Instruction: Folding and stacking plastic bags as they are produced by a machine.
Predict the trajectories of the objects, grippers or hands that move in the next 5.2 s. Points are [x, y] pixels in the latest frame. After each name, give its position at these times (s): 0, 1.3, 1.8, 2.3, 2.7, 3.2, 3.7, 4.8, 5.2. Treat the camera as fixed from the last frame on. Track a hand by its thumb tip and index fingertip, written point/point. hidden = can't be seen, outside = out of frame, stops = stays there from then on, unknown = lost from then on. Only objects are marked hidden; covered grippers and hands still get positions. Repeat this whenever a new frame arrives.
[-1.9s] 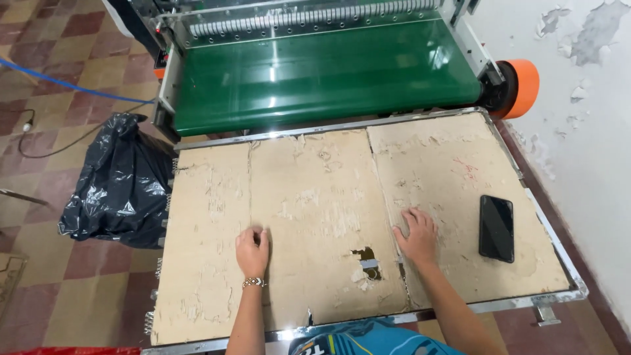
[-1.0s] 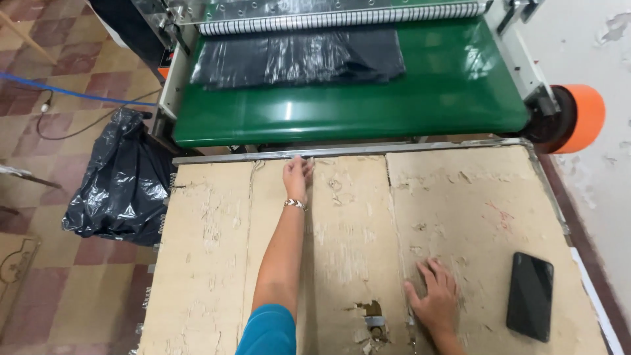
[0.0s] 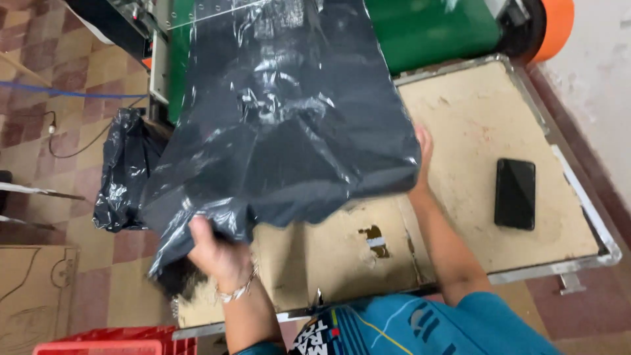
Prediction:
bunch of flat black plastic bags: [281, 128] [280, 150] [273, 162] [264, 189] [250, 225] [251, 223] [265, 170] [292, 120] [283, 120]
left hand: [190, 216]/[194, 217] [218, 242]/[204, 256] [209, 229]/[206, 233] [215, 250]/[210, 249] [210, 288]/[205, 276] [213, 285]/[198, 275] [266, 244]/[246, 220] [295, 146]/[284, 130] [252, 162]/[241, 148]
right hand: [400, 150]/[414, 137] [424, 186]/[436, 177] [433, 191]/[444, 184] [445, 208]/[454, 205] [463, 246]/[469, 235] [459, 249]/[466, 240] [386, 216]/[400, 188] [384, 72]/[398, 64] [406, 109]/[403, 115]

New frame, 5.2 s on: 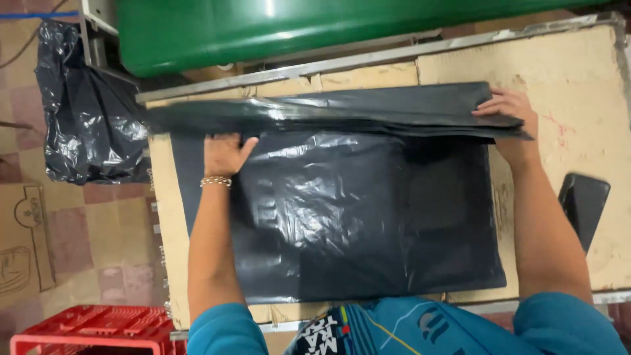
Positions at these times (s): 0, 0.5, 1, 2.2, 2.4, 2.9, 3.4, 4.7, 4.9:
bunch of flat black plastic bags: [345, 187] [343, 195] [345, 203] [330, 224] [331, 229] [324, 219] [336, 214] [415, 230] [408, 232]
left hand: [252, 141]/[236, 118] [189, 170]/[181, 160] [246, 144]/[238, 122] [230, 283]/[225, 275] [283, 274]/[270, 253] [270, 253]/[238, 235] [317, 211]/[292, 176] [324, 234]/[323, 240] [332, 234]/[324, 237]
right hand: [487, 106]/[477, 111] [477, 139]/[466, 137] [453, 111]/[442, 90] [479, 253]/[481, 255] [395, 260]/[408, 247] [441, 220]/[473, 193] [376, 193]/[395, 160] [420, 284]/[388, 279] [420, 280]/[398, 272]

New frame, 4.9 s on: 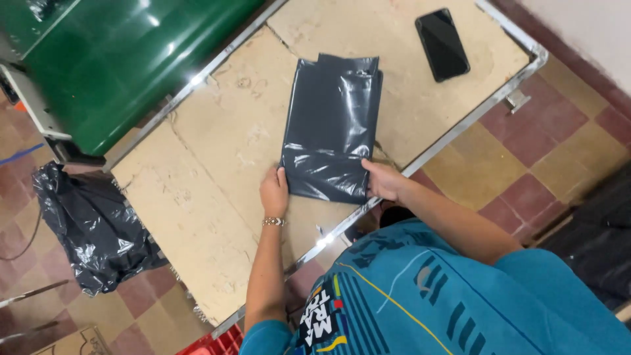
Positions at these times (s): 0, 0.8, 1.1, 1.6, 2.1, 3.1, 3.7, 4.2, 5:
bunch of flat black plastic bags: [331, 128] [332, 111] [335, 114] [316, 116] outside outside outside outside outside
left hand: [282, 167]/[280, 176] [299, 84]/[297, 81] [304, 82]/[296, 85] [301, 78]/[292, 73] outside outside outside outside [250, 211]/[242, 204]
right hand: [360, 154]/[350, 165] [361, 97]/[356, 86] [363, 90]/[372, 87] [349, 89]/[346, 56] [275, 274]/[272, 267] outside outside outside [318, 148]/[313, 131]

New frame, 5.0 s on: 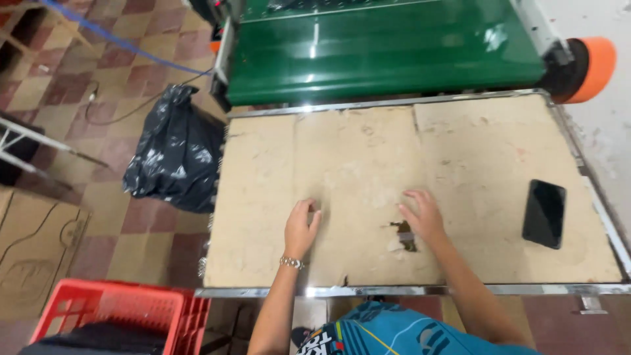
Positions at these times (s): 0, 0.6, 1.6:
left hand: [318, 211]/[314, 202] [340, 191]/[336, 193] [337, 193]/[336, 193]
right hand: [400, 206]/[404, 192] [449, 197]/[456, 185] [449, 198]/[456, 185]

